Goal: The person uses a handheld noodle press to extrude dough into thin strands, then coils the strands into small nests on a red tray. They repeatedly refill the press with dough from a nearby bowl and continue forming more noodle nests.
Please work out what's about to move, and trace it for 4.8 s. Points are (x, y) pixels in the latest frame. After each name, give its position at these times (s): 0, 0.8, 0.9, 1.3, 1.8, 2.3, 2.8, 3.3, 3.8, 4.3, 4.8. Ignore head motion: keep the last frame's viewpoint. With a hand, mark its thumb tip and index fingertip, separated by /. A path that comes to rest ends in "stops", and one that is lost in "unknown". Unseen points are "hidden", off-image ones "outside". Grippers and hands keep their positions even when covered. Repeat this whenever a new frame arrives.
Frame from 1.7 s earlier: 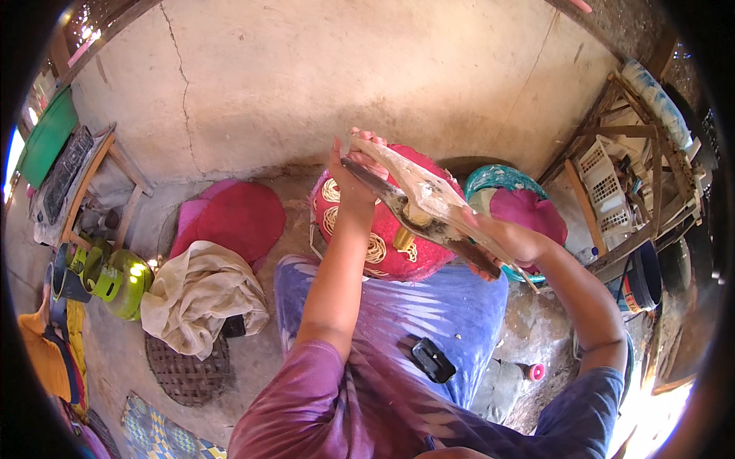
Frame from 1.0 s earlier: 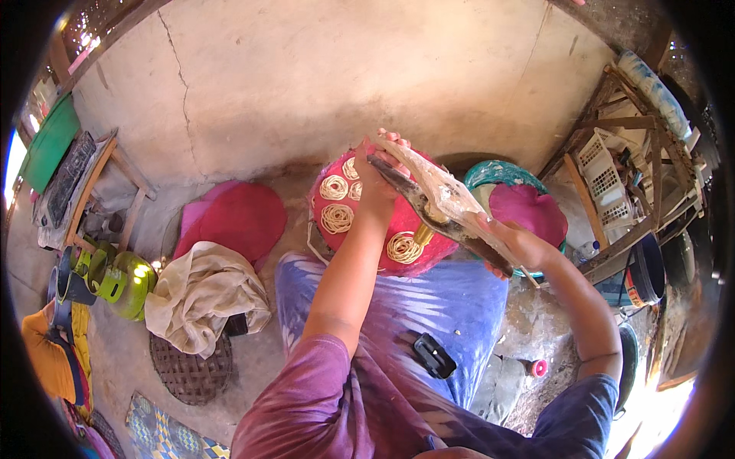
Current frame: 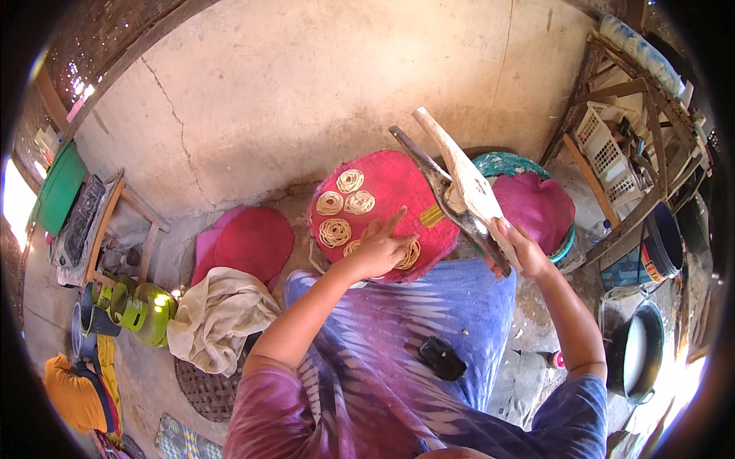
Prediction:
wooden press plunger: (472, 189) (404, 171) (396, 174) (394, 170) (399, 170) (410, 173) (439, 166) (457, 177) (453, 189) (462, 190) (475, 195)
metal noodle press with brass barrel: (450, 207) (390, 195) (389, 198) (391, 194) (396, 193) (398, 192) (423, 182) (436, 199) (446, 212) (454, 209) (459, 209)
left hand: (405, 251)/(411, 233) (300, 131)/(330, 117) (305, 144)/(327, 134) (299, 143)/(318, 135) (311, 139)/(331, 131) (383, 175)/(392, 199) (380, 227)/(374, 204) (329, 108)/(371, 103) (359, 140)/(379, 140) (363, 140)/(389, 138) (449, 191)/(449, 204)
right hand: (504, 216)/(486, 245) (440, 172)/(429, 213) (426, 177)/(423, 211) (424, 170)/(438, 211) (434, 174)/(446, 212) (447, 183)/(446, 213) (472, 183)/(462, 206) (499, 192)/(483, 231) (487, 190)/(495, 236) (496, 197)/(500, 233) (508, 206)/(502, 235)

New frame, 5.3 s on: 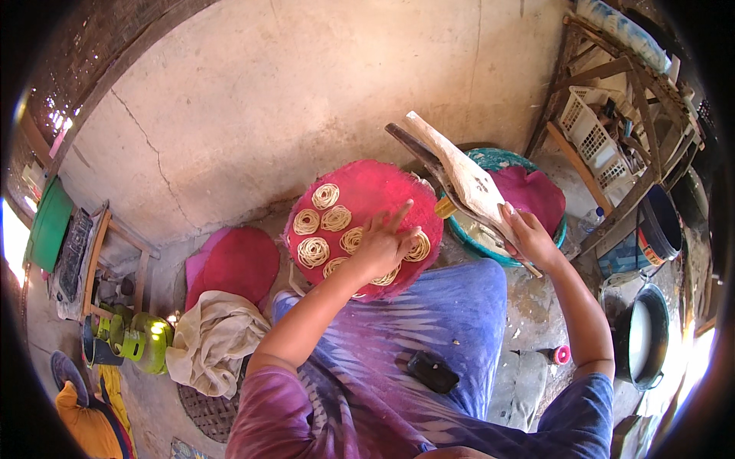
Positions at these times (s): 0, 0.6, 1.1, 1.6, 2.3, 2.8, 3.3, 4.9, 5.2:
wooden press plunger: (473, 186) (401, 179) (390, 172) (407, 182) (444, 172) (464, 183) (500, 233) (413, 363) (401, 367)
metal noodle press with brass barrel: (455, 202) (395, 200) (390, 192) (404, 201) (428, 185) (444, 194) (480, 242) (429, 374) (419, 347)
left hand: (416, 243)/(412, 226) (306, 146)/(326, 145) (299, 143)/(314, 145) (331, 143)/(357, 146) (395, 207)/(401, 202) (370, 212)/(390, 197) (274, 255)/(270, 257) (417, 390)/(431, 353) (421, 382)/(441, 350)
right hand: (507, 203)/(495, 229) (431, 174)/(448, 216) (421, 167)/(445, 204) (444, 183)/(459, 214) (472, 182)/(468, 205) (492, 197)/(483, 215) (512, 268)/(489, 295) (423, 285)/(430, 312) (398, 406)/(352, 374)

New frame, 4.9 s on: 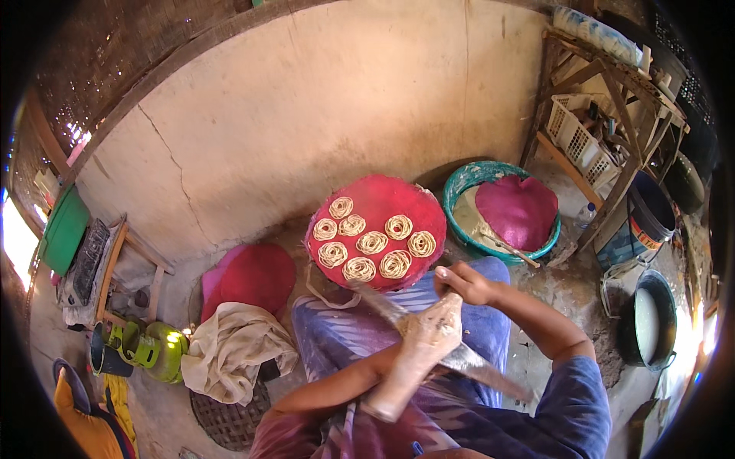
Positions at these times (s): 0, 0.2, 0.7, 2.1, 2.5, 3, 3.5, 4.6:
wooden press plunger: (427, 342) (419, 317) (536, 232) (287, 267) (276, 242) (268, 264) (269, 293) (397, 330)
metal noodle press with brass barrel: (442, 350) (432, 318) (344, 278) (257, 256) (345, 236) (363, 243) (320, 232) (294, 261)
wooden dough spatula: (511, 249) (511, 249) hidden (476, 241) (489, 206) (395, 241) (345, 238) (495, 241)
left hand: (433, 365)/(443, 332) (437, 348)/(451, 320) (368, 284)/(366, 273) (268, 256)/(245, 234) (360, 243)/(337, 227) (369, 247)/(356, 229) (335, 234)/(324, 221) (299, 264)/(307, 265)
right hand: (431, 268)/(439, 296) (419, 358)/(378, 324) (564, 159)/(566, 151) (490, 249)/(487, 249) (533, 216)/(525, 218) (437, 263)/(415, 238) (399, 282)/(380, 244) (441, 298)/(383, 335)

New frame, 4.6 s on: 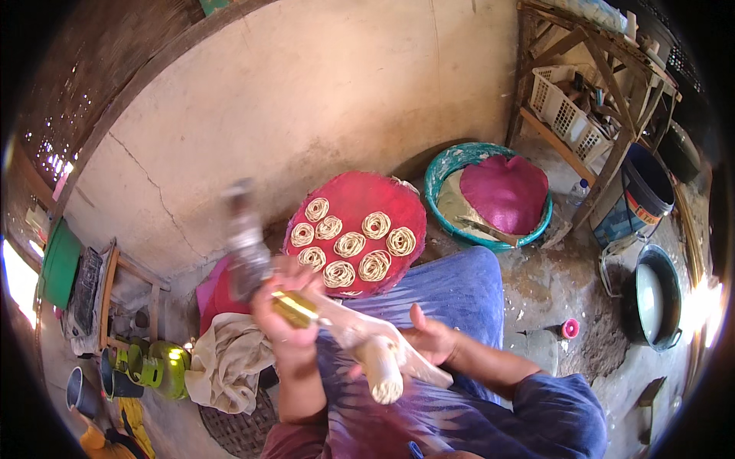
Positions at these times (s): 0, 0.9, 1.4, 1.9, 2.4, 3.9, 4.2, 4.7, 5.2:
wooden press plunger: (373, 342) (421, 311) (572, 260) (563, 236) (519, 253) (342, 235) (346, 243) (364, 239) (381, 220)
metal noodle press with brass barrel: (258, 281) (412, 339) (532, 282) (523, 258) (478, 282) (343, 260) (348, 267) (358, 266) (369, 243)
round red tray: (355, 234) (355, 234) (355, 234) (344, 242) (363, 245) (346, 249) stops
left hand: (263, 284)/(272, 283) (438, 356)/(445, 324) (391, 296)/(400, 288) (314, 303)/(319, 292) (271, 251)/(273, 248) (253, 212)/(265, 206) (258, 216)/(271, 212) (342, 245)/(342, 240) (341, 258)/(354, 260)
right hand: (419, 304)/(364, 342) (443, 341)/(430, 293) (550, 313)/(481, 324) (564, 296)/(495, 291) (541, 311)/(469, 313) (366, 236)/(394, 269) (378, 242)/(401, 280) (408, 250)/(414, 276) (420, 241)/(423, 265)

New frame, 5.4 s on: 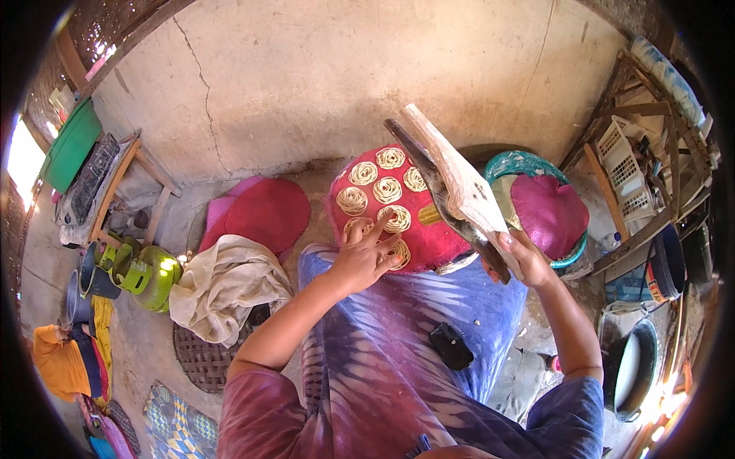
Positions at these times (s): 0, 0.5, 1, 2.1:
wooden press plunger: (469, 193) (467, 198) (449, 203) (484, 205)
metal noodle press with brass barrel: (447, 209) (441, 223) (442, 225) (467, 222)
left hand: (401, 260)/(397, 236) (334, 113)/(383, 106) (351, 141)/(370, 145) (444, 207)/(442, 216)
right hand: (503, 234)/(486, 253) (510, 222)/(483, 257) (490, 210)/(489, 254) (519, 233)/(502, 251)

